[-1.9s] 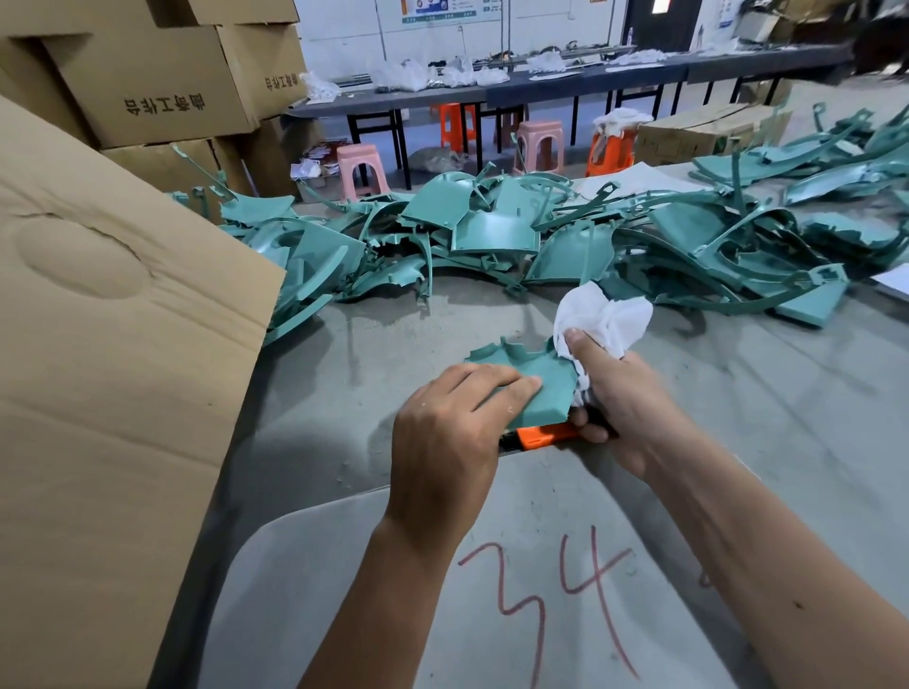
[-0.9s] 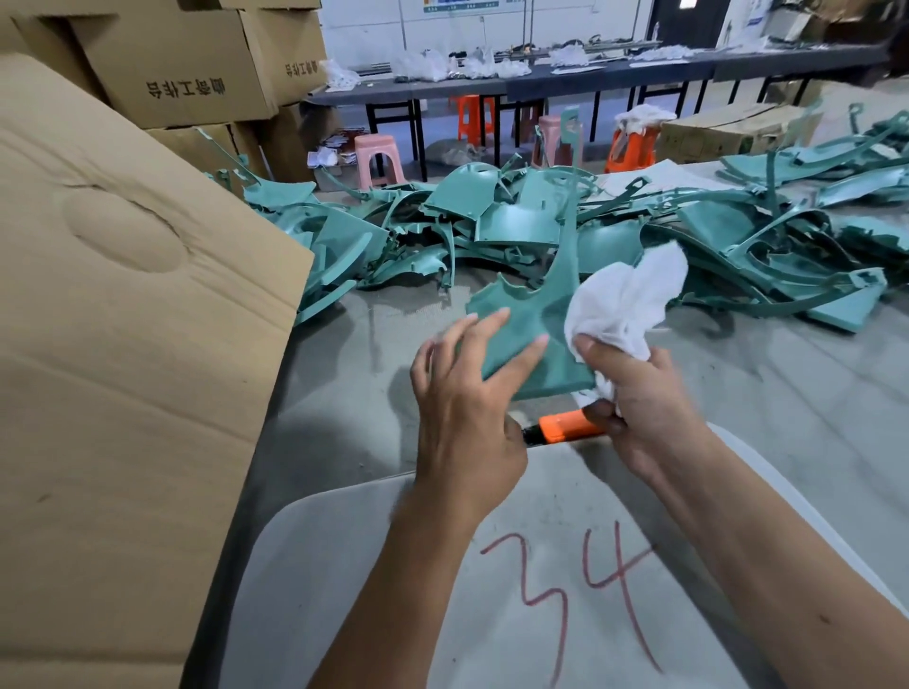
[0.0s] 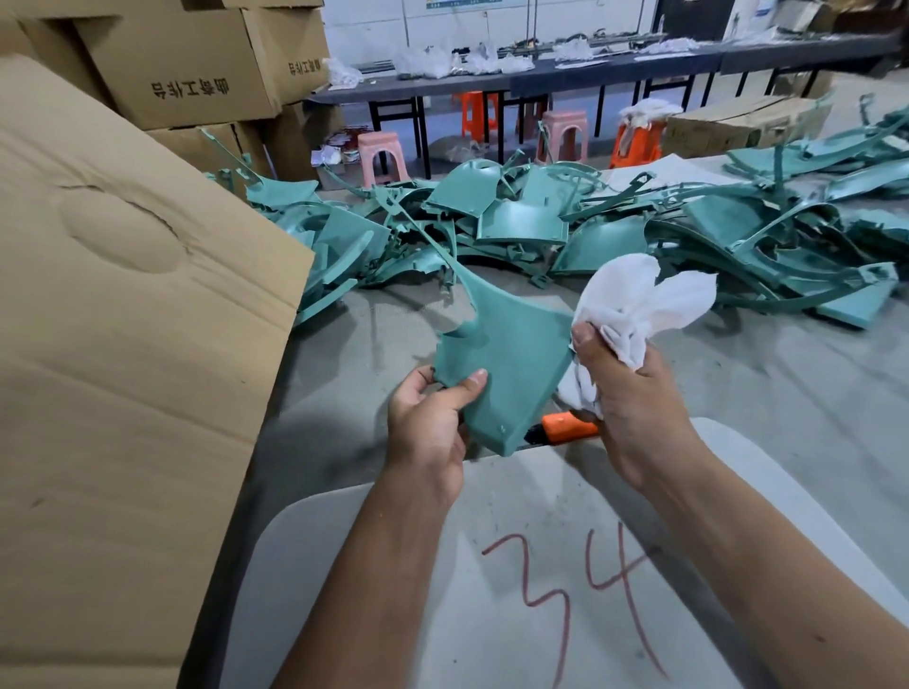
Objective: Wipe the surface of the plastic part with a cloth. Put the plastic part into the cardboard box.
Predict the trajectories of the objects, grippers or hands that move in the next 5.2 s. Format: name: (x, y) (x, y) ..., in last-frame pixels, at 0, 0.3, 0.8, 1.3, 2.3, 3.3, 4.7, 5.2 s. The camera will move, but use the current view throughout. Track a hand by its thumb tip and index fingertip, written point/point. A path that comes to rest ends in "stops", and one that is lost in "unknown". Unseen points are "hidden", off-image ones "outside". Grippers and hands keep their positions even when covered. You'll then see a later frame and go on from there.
teal plastic part with long curved arm: (506, 355) (459, 332) (441, 322) (497, 338) (503, 408) (471, 367) (457, 163) (60, 110)
white cloth: (628, 313) (549, 350) (460, 384) (606, 314) (581, 322) (658, 310) (589, 323) (589, 323)
left hand: (487, 379)/(467, 359) (452, 361)/(424, 348) (433, 349)/(405, 350) (484, 362)/(455, 358) (473, 403)/(478, 358) (435, 372)/(439, 334) (358, 153)/(347, 118) unknown
right hand: (578, 323)/(568, 336) (498, 381)/(532, 426) (465, 413)/(464, 352) (629, 307)/(548, 308) (564, 337)/(550, 340) (627, 314)/(633, 311) (515, 270)/(491, 266) outside

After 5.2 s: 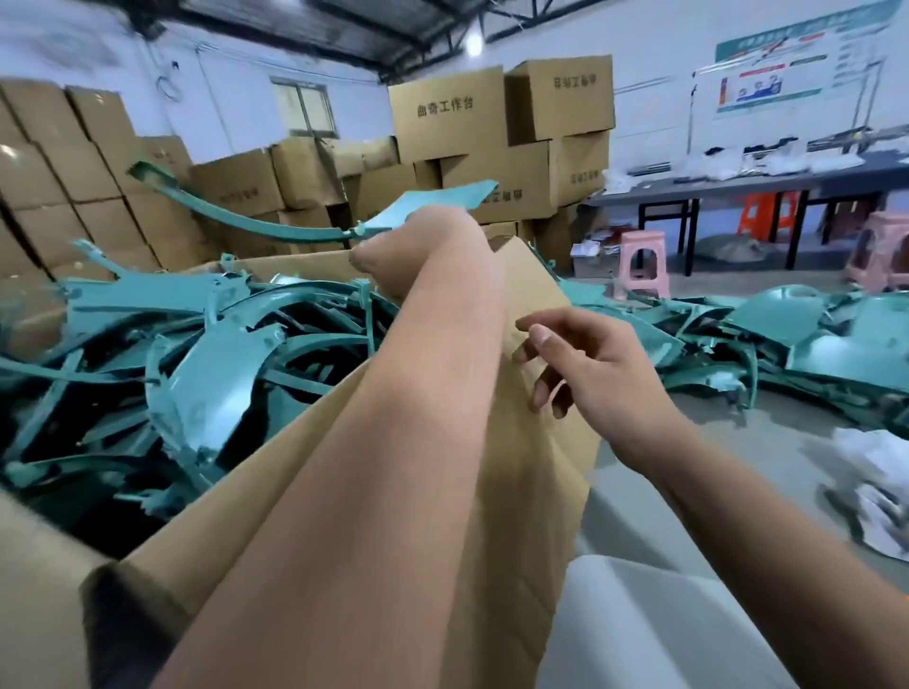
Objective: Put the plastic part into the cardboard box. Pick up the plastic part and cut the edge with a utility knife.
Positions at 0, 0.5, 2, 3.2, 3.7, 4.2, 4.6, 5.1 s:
teal plastic part with long curved arm: (574, 287) (380, 251) hidden hidden hidden hidden hidden hidden
teal plastic part with long curved arm: hidden hidden (763, 447) (726, 483) (735, 500) (751, 525) (752, 524) (750, 513)
right hand: (538, 330)/(522, 333) (478, 297)/(472, 285) (828, 433)/(820, 428) outside (851, 528)/(906, 576) (879, 520)/outside (891, 523)/outside (907, 520)/outside

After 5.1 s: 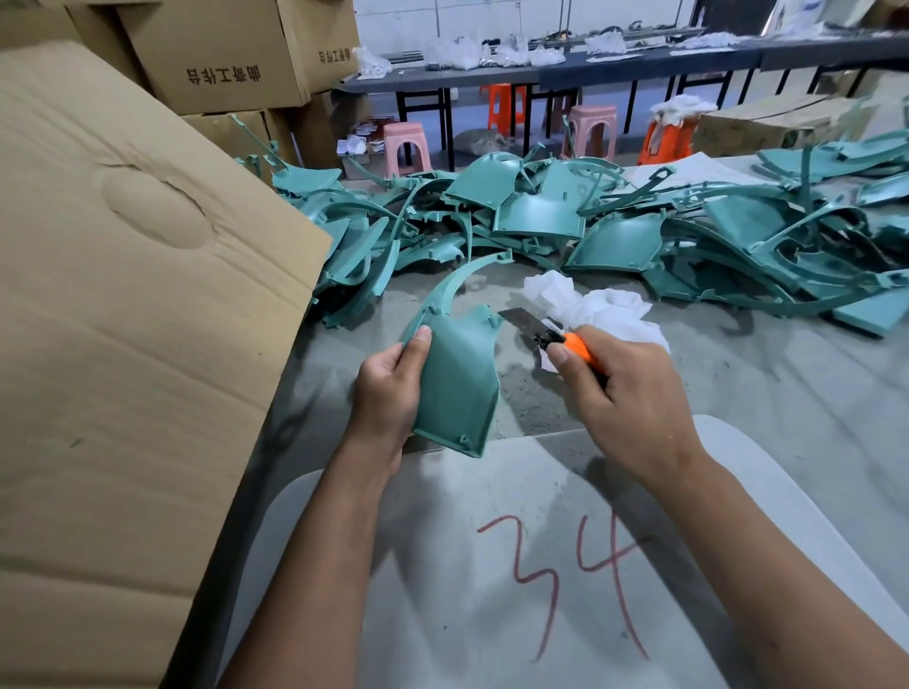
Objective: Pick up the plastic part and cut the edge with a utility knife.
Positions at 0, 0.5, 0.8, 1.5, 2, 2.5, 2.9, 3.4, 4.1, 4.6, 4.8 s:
teal plastic part with long curved arm: (457, 375) (455, 377) (450, 376) (444, 385) (444, 383) (419, 358) (445, 353) (445, 340) (483, 266) (464, 333) (459, 344)
orange utility knife: (574, 347) (554, 374) (566, 367) (568, 367) (557, 360) (528, 375) (539, 360) (584, 341) (572, 357) (592, 340) (574, 350)
left hand: (422, 329)/(444, 356) (419, 327)/(440, 357) (407, 324)/(417, 359) (401, 329)/(402, 364) (404, 326)/(410, 364) (371, 325)/(396, 347) (410, 322)/(434, 349) (398, 325)/(421, 335) (441, 293)/(441, 276) (445, 314)/(451, 333) (440, 334)/(448, 354)
right hand: (554, 342)/(581, 381) (530, 368)/(570, 403) (542, 364)/(578, 398) (543, 363)/(585, 392) (535, 355)/(574, 387) (505, 375)/(550, 405) (519, 355)/(553, 392) (563, 332)/(594, 380) (556, 342)/(577, 383) (576, 326)/(587, 372) (554, 337)/(578, 378)

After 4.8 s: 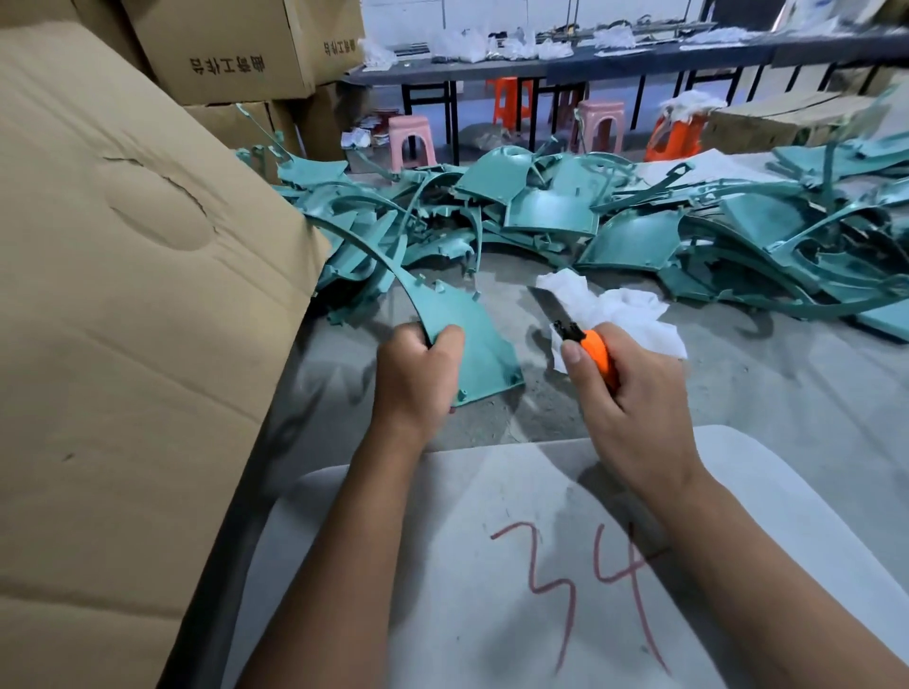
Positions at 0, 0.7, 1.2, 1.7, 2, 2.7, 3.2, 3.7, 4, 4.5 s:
teal plastic part with long curved arm: (472, 344) (463, 300) (466, 306) (474, 298) (492, 308) (501, 330) (540, 301) (538, 310) (543, 333) (526, 339)
orange utility knife: (594, 352) (530, 383) (514, 388) (568, 356) (600, 341) (652, 369) (639, 354) (566, 351) (643, 320) (635, 325)
left hand: (451, 333)/(459, 354) (448, 303)/(444, 314) (441, 301)/(445, 315) (450, 289)/(448, 300) (459, 297)/(465, 304) (472, 317)/(502, 316) (539, 309)/(533, 292) (526, 333)/(542, 337) (533, 343)/(551, 326) (516, 347)/(535, 330)
right hand: (572, 338)/(597, 382) (526, 380)/(545, 418) (511, 388)/(531, 424) (568, 355)/(577, 393) (592, 342)/(600, 376) (641, 315)/(627, 353) (594, 339)/(607, 346) (550, 349)/(582, 378) (630, 313)/(642, 357) (617, 319)/(641, 358)

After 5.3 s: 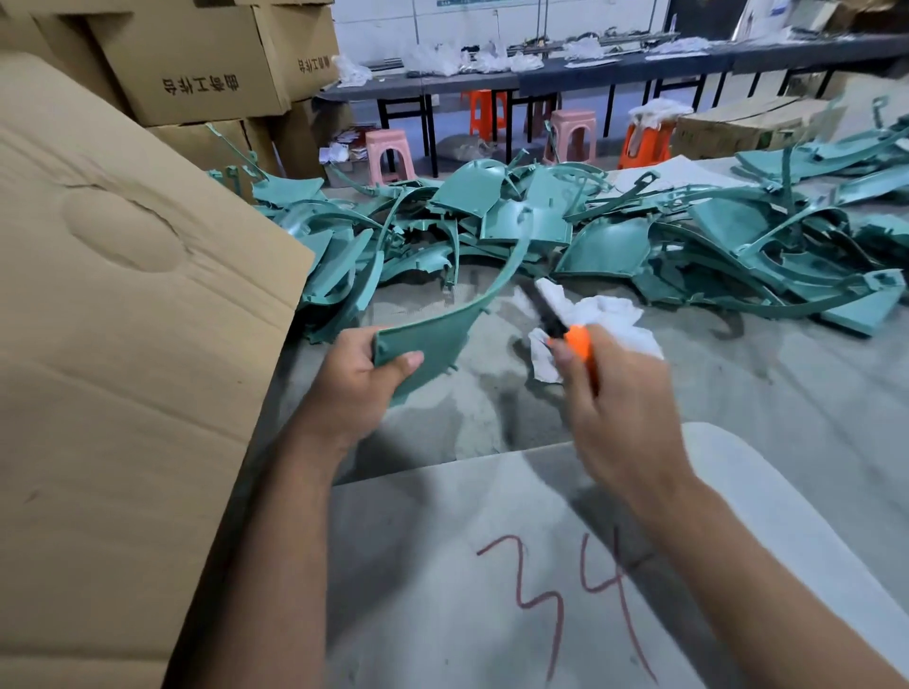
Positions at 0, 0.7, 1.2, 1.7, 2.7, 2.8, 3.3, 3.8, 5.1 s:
teal plastic part with long curved arm: (429, 345) (458, 370) (461, 340) (514, 343) (537, 327) (535, 337) (527, 322) (495, 324) (424, 356)
orange utility knife: (575, 344) (628, 323) (651, 357) (647, 345) (599, 383) (599, 386) (584, 397) (578, 384) (596, 357)
left hand: (422, 353)/(435, 344) (438, 381)/(457, 357) (446, 362)/(467, 326) (424, 319)/(459, 320) (508, 348)/(524, 295) (514, 351)/(533, 296) (504, 348)/(509, 296) (477, 340)/(484, 321) (393, 325)/(394, 320)
right hand: (561, 336)/(574, 373) (616, 322)/(633, 354) (659, 285)/(619, 324) (616, 313)/(607, 320) (606, 323)/(572, 339) (605, 321)/(570, 338) (580, 340)/(559, 366) (563, 355)/(566, 382) (583, 359)/(601, 377)

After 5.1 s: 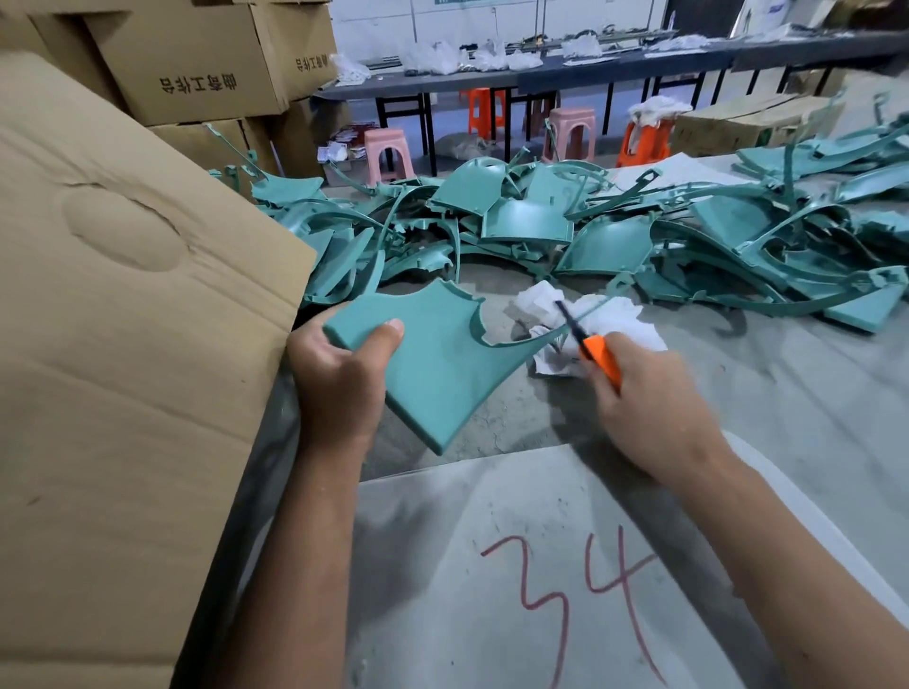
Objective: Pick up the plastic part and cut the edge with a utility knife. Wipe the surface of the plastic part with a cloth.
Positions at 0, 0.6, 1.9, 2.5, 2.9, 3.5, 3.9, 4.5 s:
teal plastic part with long curved arm: (426, 355) (421, 367) (430, 323) (445, 315) (445, 323) (474, 304) (504, 315) (491, 312)
white cloth: (596, 327) (596, 327) (596, 327) (596, 327) (574, 328) (574, 283) (579, 319) (557, 336)
orange utility knife: (599, 355) (654, 324) (520, 403) (597, 359) (556, 435) stops
left hand: (396, 325)/(397, 319) (386, 330)/(389, 318) (381, 336)/(374, 331) (401, 329)/(405, 321) (398, 334)/(409, 324) (461, 342)/(437, 311) (519, 344)/(503, 324) (510, 341)/(494, 329)
right hand: (586, 357)/(604, 375) (641, 328)/(661, 342) (502, 411)/(514, 430) (581, 362)/(594, 364) (588, 364)/(584, 315) (592, 349)/(572, 295) (580, 330)/(600, 314) (542, 365)/(536, 364)

